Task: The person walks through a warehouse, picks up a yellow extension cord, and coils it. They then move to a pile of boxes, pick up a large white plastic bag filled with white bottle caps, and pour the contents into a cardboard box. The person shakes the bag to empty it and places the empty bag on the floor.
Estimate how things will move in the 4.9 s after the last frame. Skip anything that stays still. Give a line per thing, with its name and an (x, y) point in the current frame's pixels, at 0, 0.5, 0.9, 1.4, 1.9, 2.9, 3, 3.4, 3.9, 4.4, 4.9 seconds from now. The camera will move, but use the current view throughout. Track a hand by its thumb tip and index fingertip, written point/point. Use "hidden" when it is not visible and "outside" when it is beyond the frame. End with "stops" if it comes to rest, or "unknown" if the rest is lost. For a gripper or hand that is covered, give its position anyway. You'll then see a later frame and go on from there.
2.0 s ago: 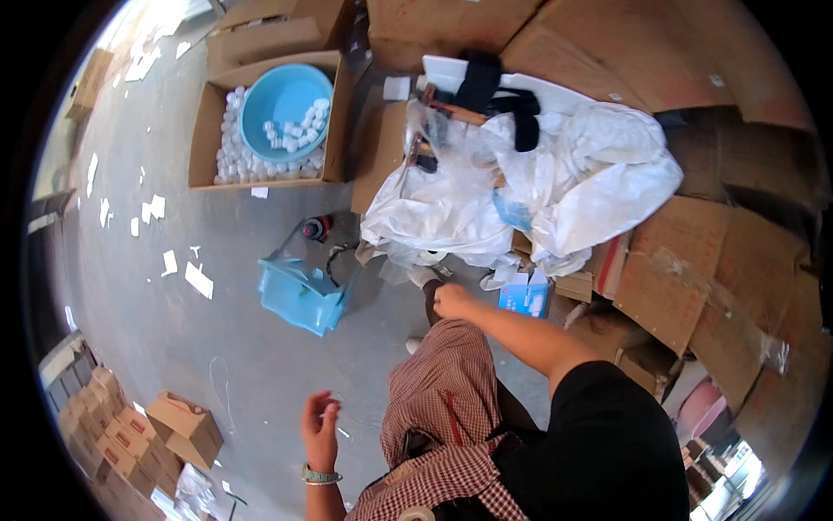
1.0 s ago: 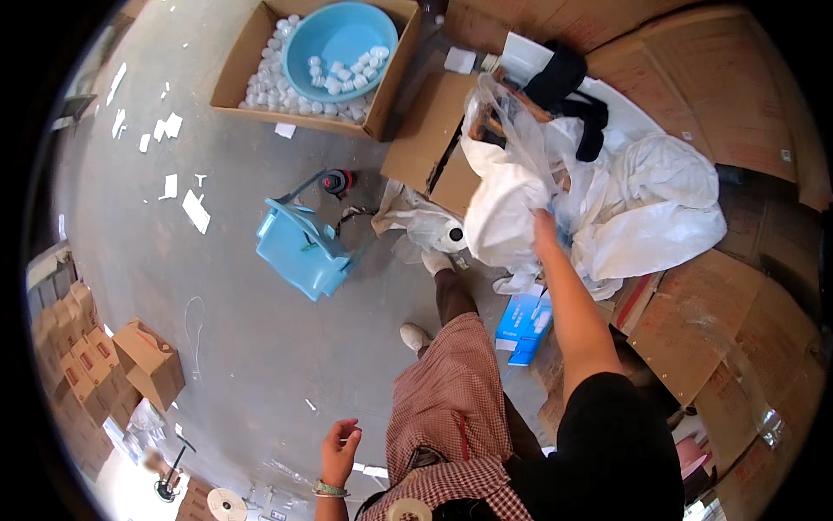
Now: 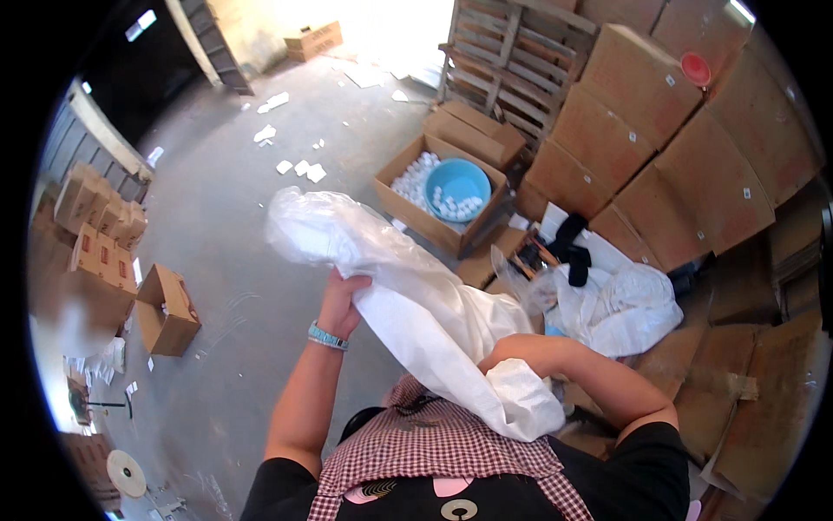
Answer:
large white plastic sack: (416, 306) (195, 296) (217, 416) (246, 434) (222, 323) (278, 140) (290, 140) (342, 141) (365, 139) (372, 140) (384, 130)
light blue plastic basin: (457, 190) (457, 190) (457, 190) (457, 190) (457, 190) (457, 190) (457, 190) (464, 204) (452, 176) (474, 149) (526, 224)
left hand: (363, 281)/(362, 256) (300, 367)/(276, 338) (232, 452)/(235, 429) (252, 514)/(249, 499) (190, 395)/(194, 380) (242, 143)/(245, 144) (252, 138)/(256, 140) (302, 126)/(303, 131) (332, 121)/(332, 125) (345, 122)/(345, 126) (361, 118)/(360, 117)
right hand: (503, 387)/(487, 381) (300, 307)/(293, 282) (286, 356)/(271, 346) (285, 295)/(283, 297) (313, 267)/(314, 267) (404, 217)/(406, 223) (423, 224)/(422, 230) (450, 237)/(452, 243) (450, 207)/(455, 209) (467, 177)/(471, 174) (512, 256)/(513, 267)

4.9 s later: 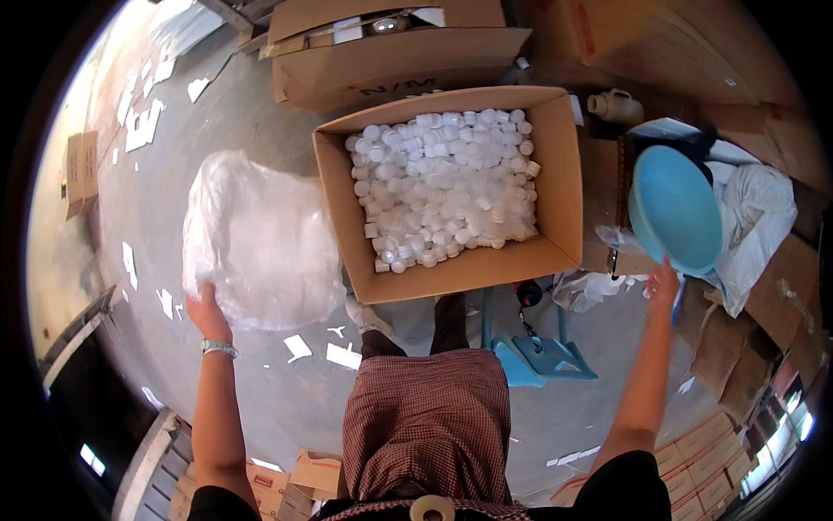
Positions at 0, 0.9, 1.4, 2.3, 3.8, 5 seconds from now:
large white plastic sack: (260, 245) (279, 205) (275, 185) (281, 201) (301, 217) (314, 255)
large plain open cardboard box: (449, 193) (450, 203) (455, 208) (435, 184) (485, 148) (485, 171)
left hand: (209, 283)/(203, 272) (257, 190)/(256, 183) (264, 160)/(270, 157) (331, 273)/(302, 273) (370, 285)/(360, 283) (433, 294)/(422, 294)
right hand: (662, 257)/(661, 261) (562, 226)/(565, 202) (531, 273)/(535, 215) (383, 104)/(380, 78) (285, 136)/(294, 134) (288, 217)/(283, 212)

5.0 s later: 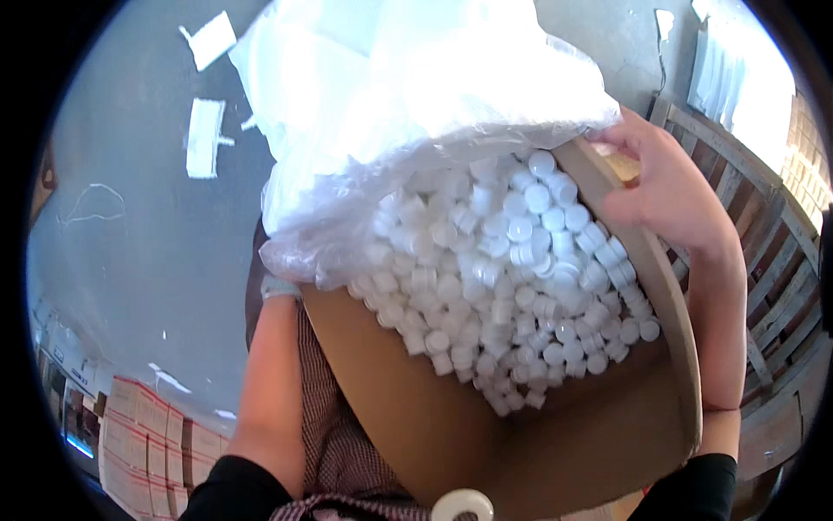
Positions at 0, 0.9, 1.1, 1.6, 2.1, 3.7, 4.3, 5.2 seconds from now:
large white plastic sack: (410, 104) (406, 115) (387, 122) (383, 125) (395, 137) (377, 77) (369, 106) (380, 110)
large plain open cardboard box: (501, 339) (540, 329) (509, 317) (498, 303) (522, 293) (497, 307) (483, 333) (471, 334)
left hand: (320, 263)/(312, 239) (335, 252)/(342, 244) (350, 258)/(347, 244) (334, 250)/(330, 235) (327, 246)/(329, 233) (277, 243)/(279, 235) (286, 249)/(280, 226) (299, 241)/(299, 229)
right hand: (589, 191)/(572, 147) (591, 146)/(566, 113) (541, 153)/(536, 146) (543, 147)/(525, 143) (573, 150)/(555, 138) (564, 29)/(582, 37) (521, 156)/(547, 161) (541, 178)/(559, 179)

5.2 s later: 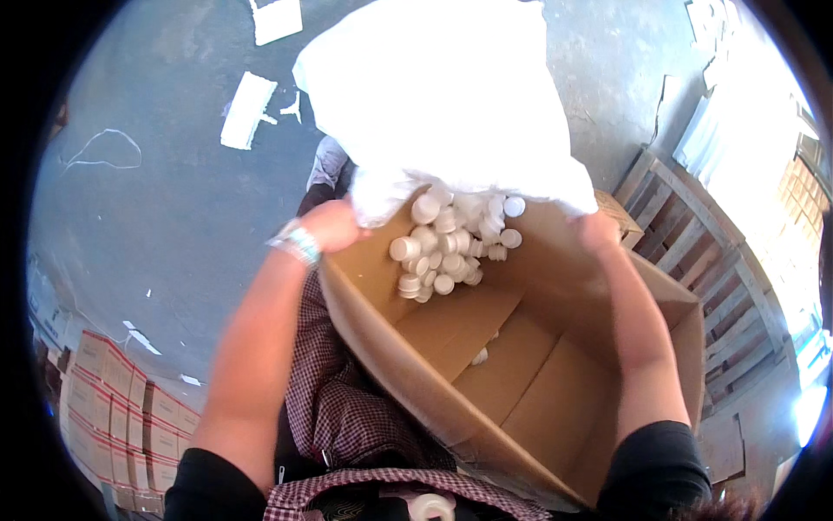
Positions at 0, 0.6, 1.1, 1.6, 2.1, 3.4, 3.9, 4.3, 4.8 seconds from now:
large white plastic sack: (436, 104) (441, 87) (429, 110) (430, 110) (511, 136) (597, 348) stops
large plain open cardboard box: (514, 345) (517, 356) (518, 364) (511, 353) (523, 372) (599, 335) (573, 298) stops
handful of white bottle caps: hidden hidden hidden hidden hidden hidden (653, 377) (653, 377) (655, 356)
left hand: (364, 236)/(359, 220) (360, 240)/(351, 226) (362, 270)/(352, 258) (365, 262)/(357, 236) (363, 220)/(335, 207) (445, 260)/(411, 244) (623, 342)/(635, 316) (606, 263)/(618, 242) (620, 274)/(620, 253)
right hand: (569, 222)/(580, 224) (605, 201)/(618, 218) (561, 221)/(578, 230) (572, 234)/(586, 238) (619, 342)/(634, 348) (581, 325)/(581, 329) (580, 289)/(575, 284) (582, 298)/(598, 293) (574, 278)/(599, 261)

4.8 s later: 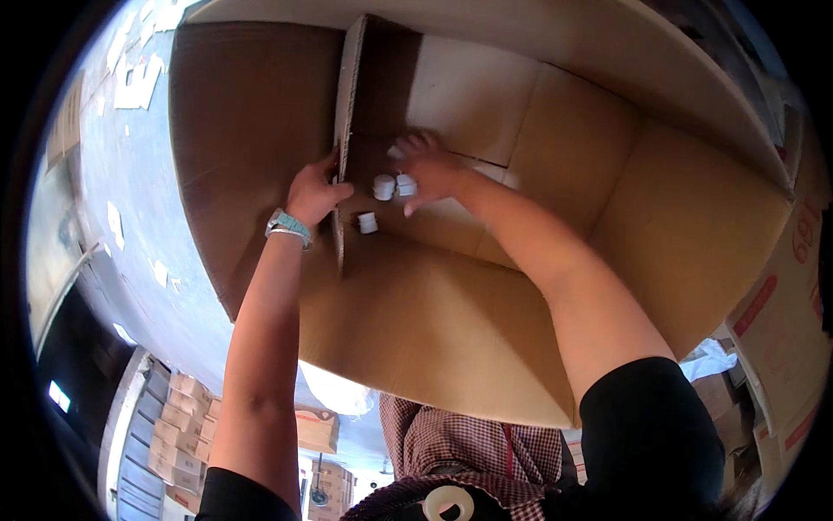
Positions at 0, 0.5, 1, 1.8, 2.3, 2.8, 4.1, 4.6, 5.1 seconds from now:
large white plastic sack: (336, 388) (336, 388) (336, 388) (336, 388) (336, 388) (336, 388) (257, 445) (224, 478) (203, 507)
handful of white bottle caps: (394, 184) (371, 222) hidden hidden (354, 240) (410, 234) hidden hidden hidden
left hand: (349, 190)/(344, 157) (356, 183)/(343, 162) (366, 183)/(346, 151) (380, 184)/(358, 161) (387, 181)/(362, 165) (408, 179)/(391, 171) (267, 473)/(261, 469) outside (237, 508)/(236, 504)
right hand: (414, 204)/(382, 163) (359, 225)/(349, 205) (374, 214)/(371, 192) (403, 235)/(393, 223) (431, 234)/(412, 226) (468, 236)/(457, 215) (283, 386)/(283, 375) (220, 376)/(226, 371) (156, 469)/(154, 463)

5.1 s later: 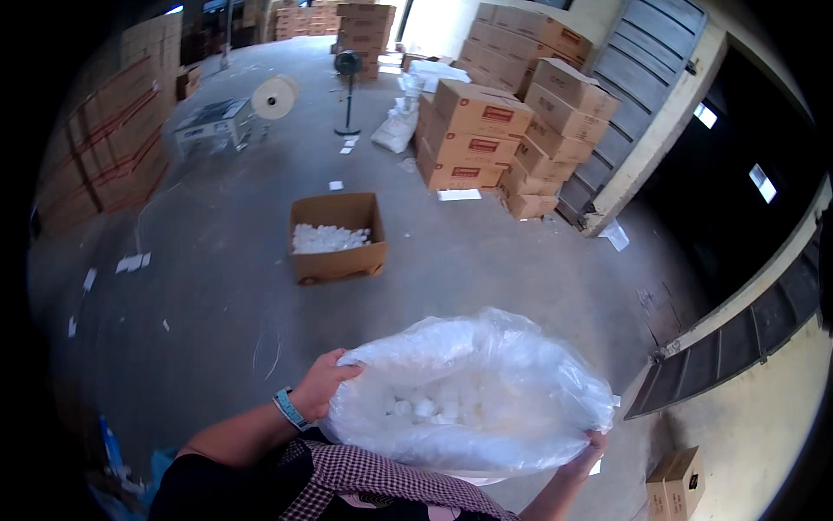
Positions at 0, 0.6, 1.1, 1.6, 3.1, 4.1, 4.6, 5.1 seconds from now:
large white plastic sack: (471, 395) (501, 257) (465, 208) (418, 219) (295, 270) stops
open cardboard box with red print: (337, 237) (337, 237) (337, 237) (337, 237) (333, 217) (297, 191) (307, 195) (301, 192)
left hand: (358, 367)/(364, 363) (448, 203)/(451, 206) (425, 166)/(426, 170) (393, 183)/(390, 187) (330, 247)/(327, 253) (280, 223)/(281, 228) (285, 227)/(286, 236) (270, 251)/(267, 250)
right hand: (584, 437)/(590, 409) (580, 241)/(581, 231) (512, 161)/(510, 160) (455, 166)/(452, 165) (331, 173)/(331, 174) (304, 147)/(306, 146) (319, 151)/(320, 149) (310, 150)/(311, 149)

